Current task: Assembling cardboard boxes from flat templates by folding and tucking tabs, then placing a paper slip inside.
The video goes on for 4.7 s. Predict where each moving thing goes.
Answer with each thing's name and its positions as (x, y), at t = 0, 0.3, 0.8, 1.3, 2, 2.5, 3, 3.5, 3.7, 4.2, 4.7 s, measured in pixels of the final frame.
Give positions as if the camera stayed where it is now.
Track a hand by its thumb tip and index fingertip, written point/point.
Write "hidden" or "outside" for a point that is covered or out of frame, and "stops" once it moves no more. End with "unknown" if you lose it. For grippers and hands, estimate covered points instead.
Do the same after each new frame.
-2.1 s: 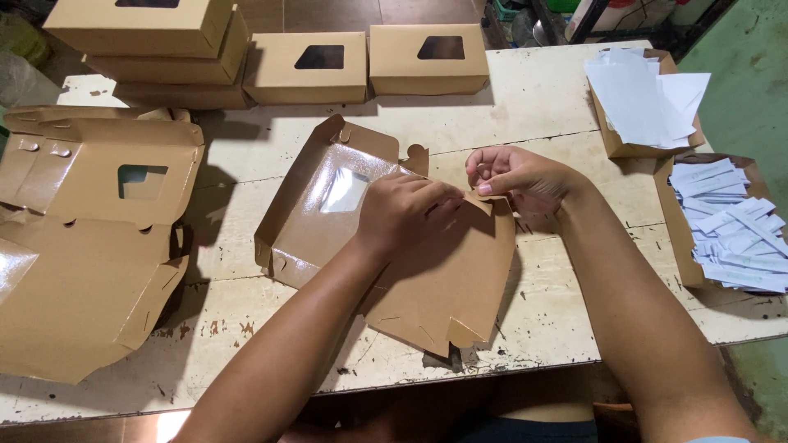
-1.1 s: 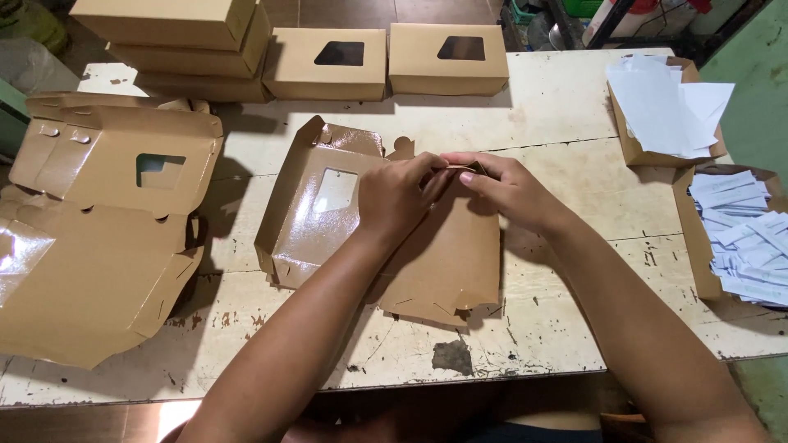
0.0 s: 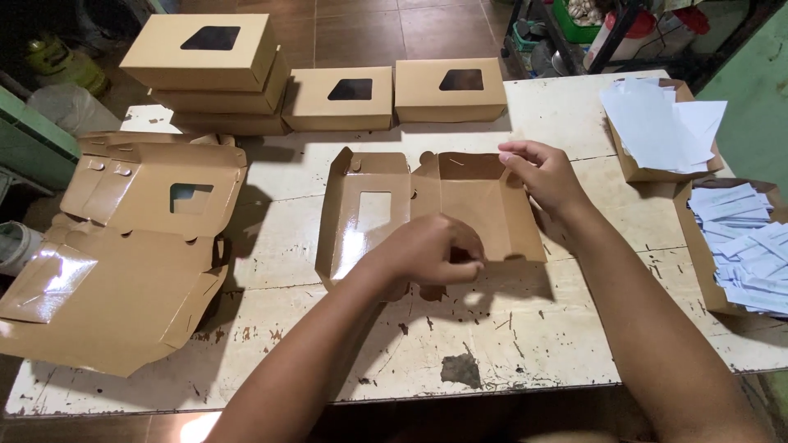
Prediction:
brown cardboard box with window lid: (425, 215) (400, 193) (391, 193) (388, 191) (385, 191) (384, 190) (384, 190) (380, 192) stops
left hand: (480, 270)/(481, 266) (443, 219)/(444, 226) (434, 208)/(432, 216) (443, 203)/(448, 210) (448, 210)/(451, 214) (450, 209)/(452, 209) (453, 208)/(455, 204) (452, 218)/(457, 211) (453, 215)/(459, 206) (453, 213)/(463, 203) (455, 220)/(463, 209)
right hand: (505, 155)/(501, 148) (487, 188)/(472, 184) (480, 207)/(486, 208) (466, 208)/(482, 216) (468, 215)/(474, 216) (466, 214)/(472, 213) (465, 218)/(477, 190) (463, 226)/(474, 198) (464, 236)/(475, 213) (471, 214)/(475, 193) (469, 222)/(469, 203)

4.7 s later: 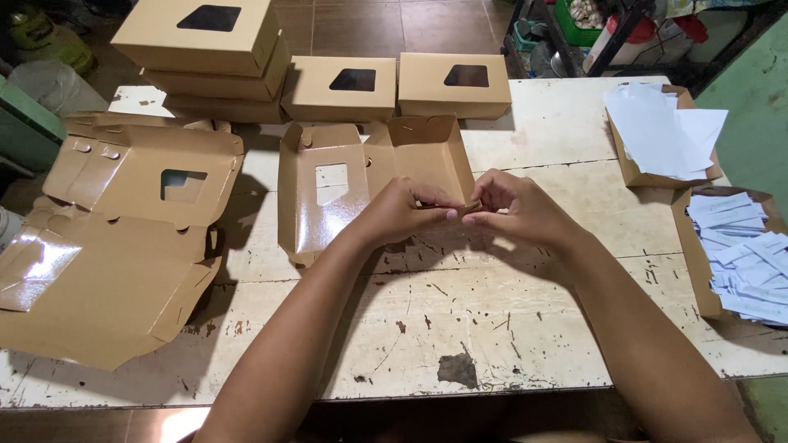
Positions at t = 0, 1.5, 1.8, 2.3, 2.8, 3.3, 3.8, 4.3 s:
brown cardboard box with window lid: (377, 187) (402, 167) (423, 148) (426, 147) (466, 143) (515, 177) (511, 196) (514, 194)
left hand: (457, 219)/(465, 208) (492, 275)/(462, 257) (442, 214)/(403, 198) (425, 198)/(398, 136) (435, 178)/(447, 137) (455, 192)/(447, 129) (449, 186)/(460, 150) (446, 183)/(457, 143)
right hand: (470, 222)/(470, 202) (473, 208)/(476, 208) (508, 192)/(511, 205) (453, 248)/(451, 245) (453, 218)/(456, 222) (453, 201)/(448, 205) (459, 201)/(456, 202) (495, 226)/(495, 223)

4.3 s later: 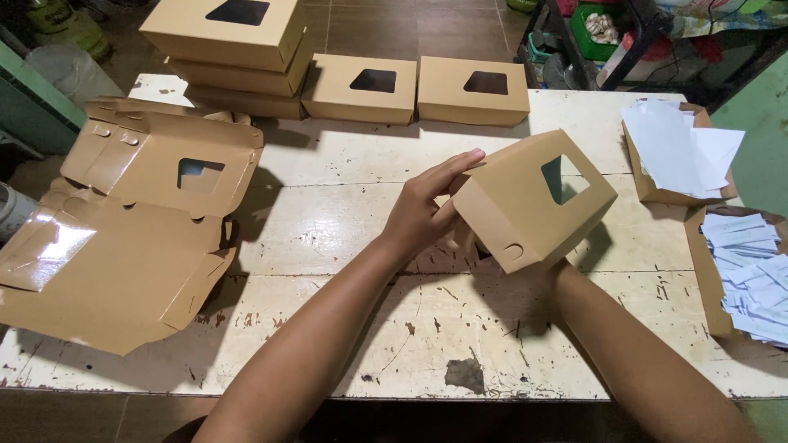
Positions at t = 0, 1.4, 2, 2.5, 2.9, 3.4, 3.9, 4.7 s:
brown cardboard box with window lid: (529, 204) (470, 144) (452, 155) (447, 152) (448, 144) (436, 146) (438, 147) (446, 150)
left hand: (465, 189)/(479, 150) (401, 161)/(425, 171) (394, 133)/(386, 135) (410, 148)/(340, 90) (467, 185)/(477, 154) (484, 213)/(469, 200) (478, 207)/(468, 203) (484, 213)/(471, 212)
right hand: (507, 235)/(506, 232) (500, 200)/(492, 190) (525, 178)/(521, 171) (521, 172)/(513, 160) (521, 167)/(519, 156) (489, 196)/(492, 179) (487, 192)/(500, 180) (480, 199)/(485, 185)

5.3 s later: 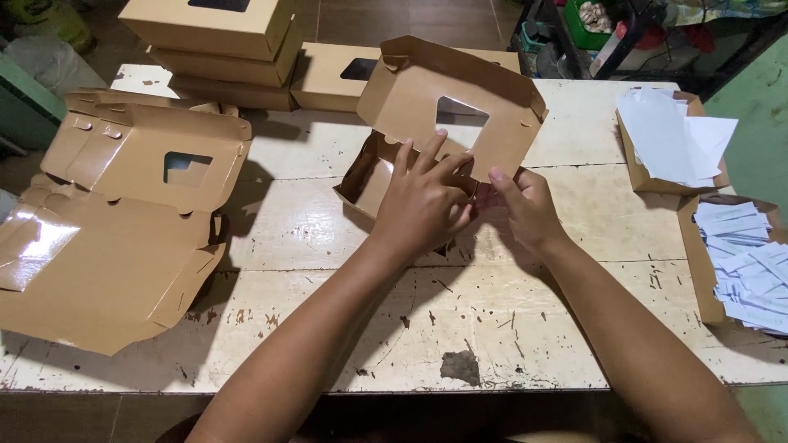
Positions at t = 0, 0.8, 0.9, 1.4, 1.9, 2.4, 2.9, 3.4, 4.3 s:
brown cardboard box with window lid: (441, 145) (462, 141) (465, 143) (441, 149) (403, 171) (409, 171) (412, 173) (410, 177) (458, 176)
left hand: (467, 211)/(462, 206) (478, 234)/(514, 202) (479, 238)/(514, 208) (497, 207)/(493, 168) (480, 190)/(460, 201) (482, 202)/(476, 192) (482, 198)/(478, 189) (481, 191)/(476, 184) (397, 137)/(356, 94)
right hand: (484, 171)/(481, 196) (522, 157)/(517, 174) (531, 147)/(530, 153) (528, 150)/(539, 132) (496, 185)/(498, 177) (499, 184)/(504, 181) (499, 186)/(503, 185) (499, 191)/(501, 189) (561, 144)/(577, 135)

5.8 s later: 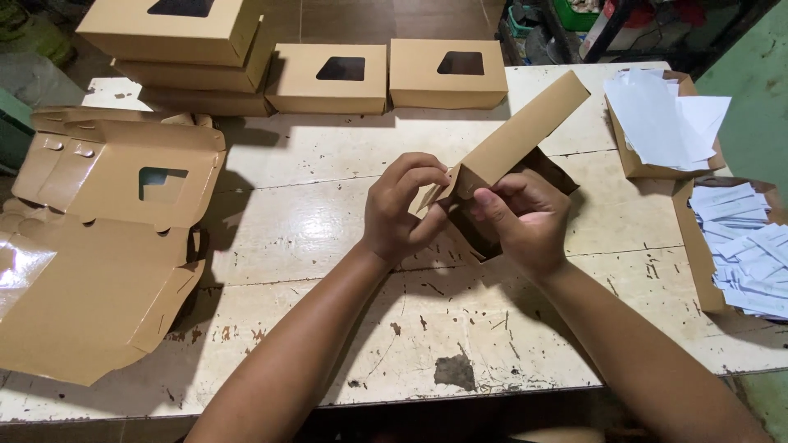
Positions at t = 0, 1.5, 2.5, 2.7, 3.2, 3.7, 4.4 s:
brown cardboard box with window lid: (505, 170) (512, 172) (522, 171) (525, 171) (512, 169) (510, 166) (482, 152)
left hand: (443, 193)/(446, 183) (460, 192)/(451, 188) (473, 199)/(474, 182) (475, 199)/(475, 186) (481, 208)/(464, 161) (472, 206)/(461, 143) (415, 154)/(383, 109)
right hand: (483, 190)/(491, 195) (471, 188)/(473, 200) (485, 186)/(484, 189) (477, 192)/(487, 186) (480, 184)/(493, 191) (478, 183)/(491, 187) (443, 224)/(443, 207)

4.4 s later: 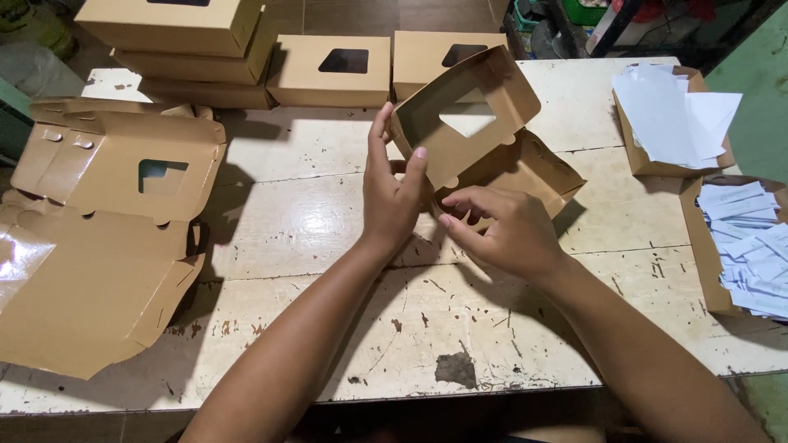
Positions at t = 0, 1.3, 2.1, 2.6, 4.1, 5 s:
brown cardboard box with window lid: (486, 148) (463, 147) (451, 147) (451, 149) (461, 158) (438, 159)
left hand: (418, 148)/(386, 102) (368, 118)/(372, 104) (372, 123)/(357, 98) (352, 139)/(358, 100) (405, 145)/(402, 123) (390, 145)/(393, 135)
right hand: (445, 220)/(445, 203) (441, 236)/(437, 209) (440, 254)/(423, 226) (443, 247)/(444, 240) (439, 260)/(433, 234) (631, 131)/(636, 127)

